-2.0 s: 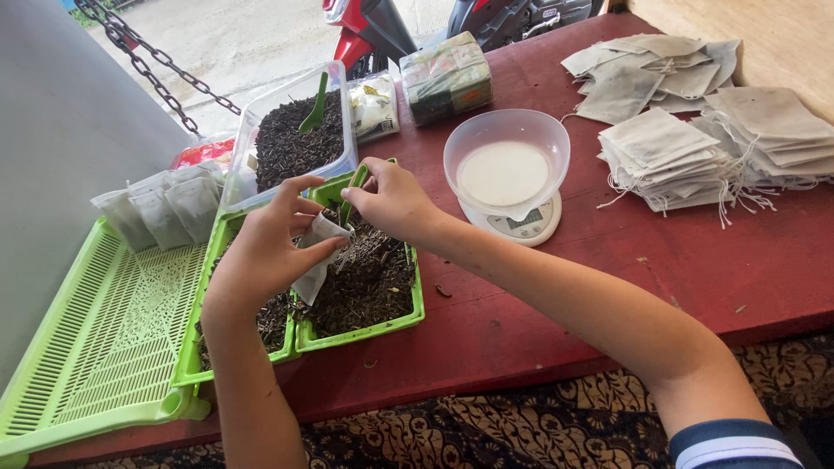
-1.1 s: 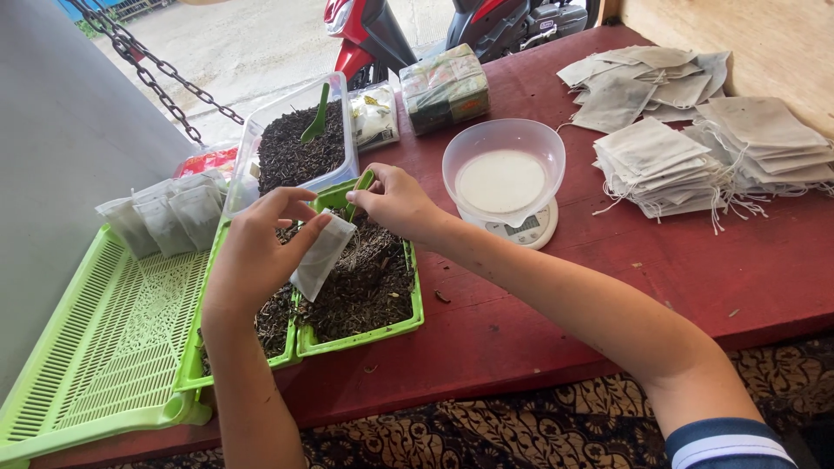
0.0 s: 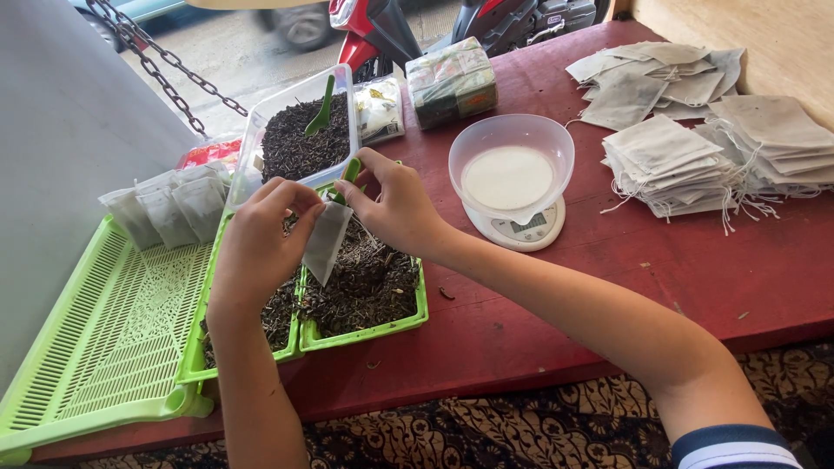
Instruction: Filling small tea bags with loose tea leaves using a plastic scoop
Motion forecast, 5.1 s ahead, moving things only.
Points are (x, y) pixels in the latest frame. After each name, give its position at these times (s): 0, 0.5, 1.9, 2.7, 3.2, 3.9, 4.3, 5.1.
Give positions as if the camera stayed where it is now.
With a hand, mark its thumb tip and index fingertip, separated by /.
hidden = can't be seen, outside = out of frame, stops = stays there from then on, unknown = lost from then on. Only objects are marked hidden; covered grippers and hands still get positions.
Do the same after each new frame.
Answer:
white drawstring tea bag: (326, 241) (326, 232) (330, 227) (322, 222) (294, 205) (277, 203) (305, 201) (354, 195)
green plastic scoop: (344, 182) (337, 178) (331, 172) (311, 175) (351, 137) (365, 230) stops
left hand: (324, 209)/(318, 207) (318, 204)/(312, 204) (305, 196)/(301, 193) (293, 191)/(290, 191) (258, 181)/(258, 186) (228, 175)/(227, 172) (263, 169)/(260, 166) (311, 172)/(347, 144)
right hand: (344, 185)/(344, 181) (335, 170)/(337, 170) (341, 160)/(341, 147) (332, 186)/(323, 170) (378, 113)/(384, 108) (376, 178)/(380, 157) (357, 199)/(345, 185) (377, 187)/(377, 180)

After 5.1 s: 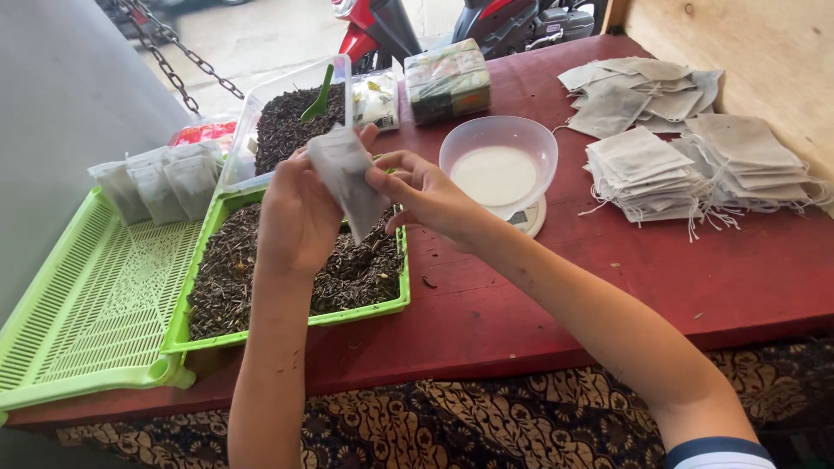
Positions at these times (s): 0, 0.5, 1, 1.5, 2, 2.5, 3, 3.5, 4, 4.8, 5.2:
white drawstring tea bag: (349, 182) (362, 156) (346, 169) (362, 152) (364, 163) (355, 165) (374, 161) (369, 185) (369, 188) (372, 147) (370, 160)
left hand: (309, 157)/(345, 133) (356, 171)/(351, 147) (354, 172)/(344, 168) (373, 183)/(358, 170) (365, 179)/(355, 166) (361, 175)/(351, 158) (333, 161)/(313, 141) (317, 159)/(298, 139) (316, 161)/(299, 144) (359, 172)/(349, 166) (344, 168)/(337, 167)
right hand: (372, 176)/(371, 169) (360, 191)/(376, 178) (360, 199)/(361, 180) (375, 177)/(377, 154) (371, 185)/(374, 169) (365, 204)/(367, 181) (383, 168)/(389, 151) (379, 185)/(382, 169) (375, 188)/(378, 170) (386, 167)/(389, 152) (365, 194)/(363, 179)

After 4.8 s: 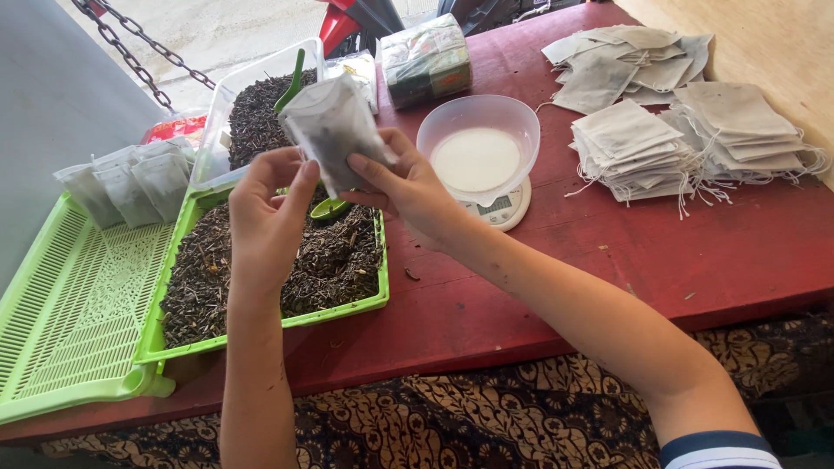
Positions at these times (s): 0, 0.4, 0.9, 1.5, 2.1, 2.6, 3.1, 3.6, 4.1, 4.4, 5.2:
white drawstring tea bag: (336, 135) (334, 151) (312, 148) (306, 161) (305, 164) (326, 195) (337, 187) (338, 176) (340, 183) (329, 160) (336, 149)
left hand: (320, 164)/(312, 157) (304, 161)/(298, 160) (322, 166)/(311, 159) (325, 167)/(314, 157) (320, 165)/(311, 159) (240, 152)/(207, 130) (241, 153)/(213, 133) (267, 158)/(270, 140) (265, 159)/(268, 141) (282, 159)/(260, 133) (313, 167)/(303, 171)
right hand: (352, 157)/(356, 140) (331, 187)/(330, 171) (332, 196)/(334, 175) (334, 194)/(335, 179) (329, 202)/(333, 180) (341, 193)/(342, 176) (347, 182)/(342, 164) (355, 169)/(348, 151) (351, 175)/(349, 161) (343, 158)/(344, 142) (338, 179)/(346, 157)

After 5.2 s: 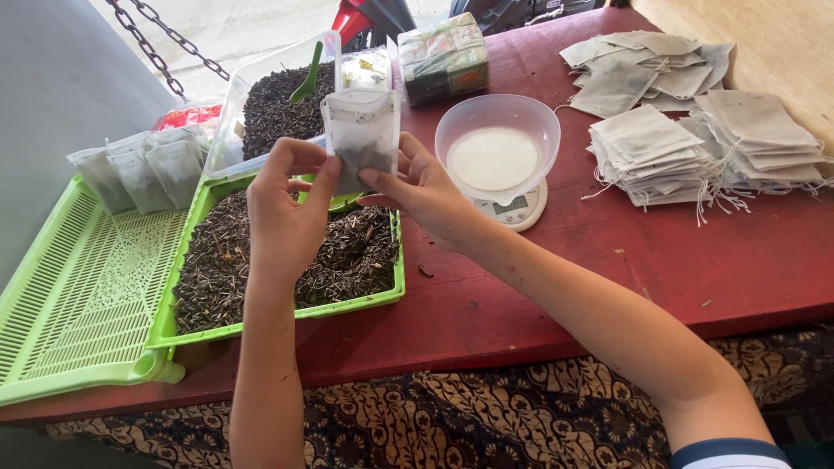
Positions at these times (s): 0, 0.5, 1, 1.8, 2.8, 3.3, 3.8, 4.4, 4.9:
white drawstring tea bag: (361, 141) (350, 147) (362, 159) (346, 149) (339, 135) (357, 145) (419, 97) (490, 109) (485, 119)
left hand: (339, 158)/(327, 161) (344, 163)/(337, 157) (346, 167)/(335, 164) (352, 168)/(331, 158) (351, 170)/(319, 140) (365, 183)/(334, 132) (409, 119)/(396, 128) (468, 110)/(452, 112) (465, 119)/(452, 110)
right hand: (362, 171)/(370, 149) (366, 166)/(365, 160) (357, 168)/(352, 146) (357, 176)/(358, 157) (363, 166)/(364, 154) (353, 167)/(352, 150) (425, 113)/(441, 94) (498, 115)/(509, 99) (490, 117)/(494, 89)

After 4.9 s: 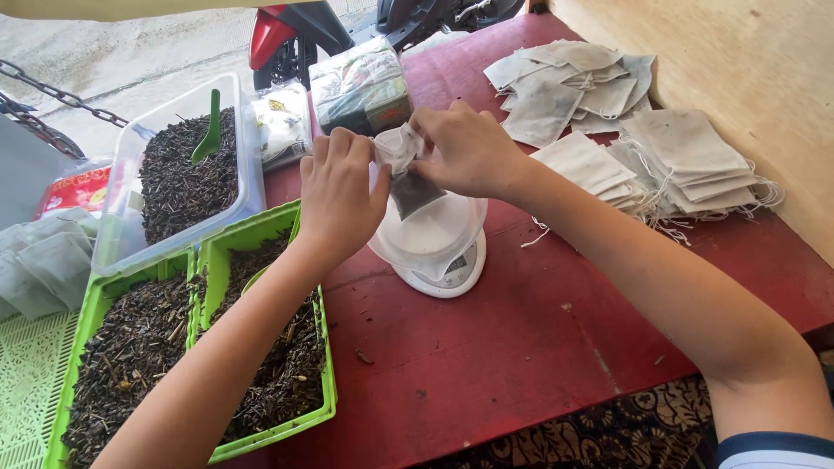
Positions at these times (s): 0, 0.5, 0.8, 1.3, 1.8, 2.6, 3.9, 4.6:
white drawstring tea bag: (408, 171) (404, 168) (404, 168) (404, 168) (404, 168) (410, 171) (398, 248) (372, 230)
left hand: (386, 173)/(369, 166) (387, 178)/(358, 157) (383, 175)/(352, 152) (376, 183)/(339, 153) (376, 165)/(356, 146) (389, 156)/(375, 148) (418, 308)/(387, 311) (377, 282)/(359, 307)
right hand: (413, 168)/(414, 136) (434, 149)/(434, 116) (433, 155)/(435, 123) (428, 156)/(438, 134) (435, 157)/(438, 135) (454, 137)/(458, 120) (437, 196)/(435, 186) (395, 257)/(415, 283)

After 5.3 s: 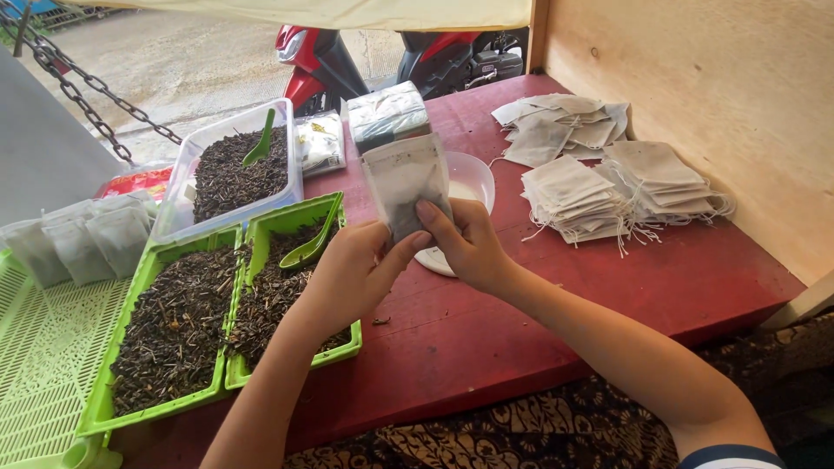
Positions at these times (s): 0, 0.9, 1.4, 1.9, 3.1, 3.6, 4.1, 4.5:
white drawstring tea bag: (408, 190) (420, 167) (428, 166) (427, 160) (414, 171) (404, 191) (416, 207) (410, 211)
left hand: (422, 241)/(390, 269) (406, 218)/(399, 246) (402, 216)/(398, 242) (396, 218)/(403, 232) (400, 221)/(402, 246) (402, 223)/(383, 251) (407, 233)/(386, 254) (407, 225)/(385, 241)
right hand: (425, 208)/(426, 243) (453, 187)/(439, 235) (447, 196)/(436, 238) (444, 198)/(435, 229) (436, 205)/(431, 241) (425, 224)/(426, 258) (429, 200)/(430, 230) (419, 208)/(425, 233)

